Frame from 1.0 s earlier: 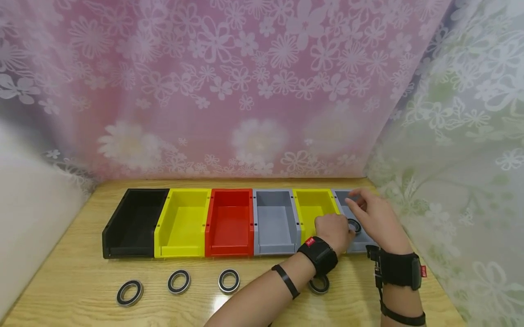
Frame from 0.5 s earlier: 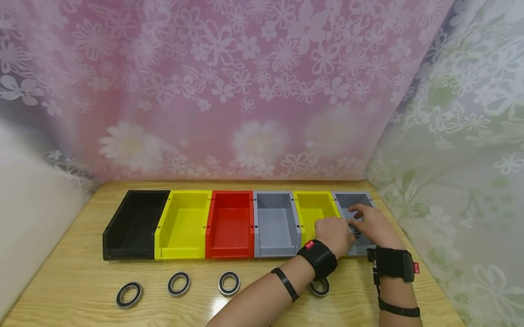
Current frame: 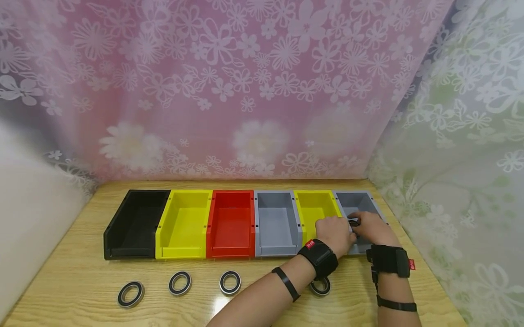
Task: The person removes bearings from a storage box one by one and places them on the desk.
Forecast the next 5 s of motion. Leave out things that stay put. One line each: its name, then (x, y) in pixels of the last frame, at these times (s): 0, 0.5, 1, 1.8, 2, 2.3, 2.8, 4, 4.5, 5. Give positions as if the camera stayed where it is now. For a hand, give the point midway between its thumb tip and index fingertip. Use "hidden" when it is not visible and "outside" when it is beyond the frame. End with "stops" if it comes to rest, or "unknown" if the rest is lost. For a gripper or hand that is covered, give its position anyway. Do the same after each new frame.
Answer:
black and silver ring bearing: (355, 226) (354, 225) (355, 227) (356, 228) (356, 227) (358, 223) (364, 219) (371, 223) (374, 258) (369, 271)
right hand: (353, 221) (354, 223) (355, 228) (356, 230) (355, 230) (358, 225) (362, 220) (367, 224) (372, 259) (371, 273)

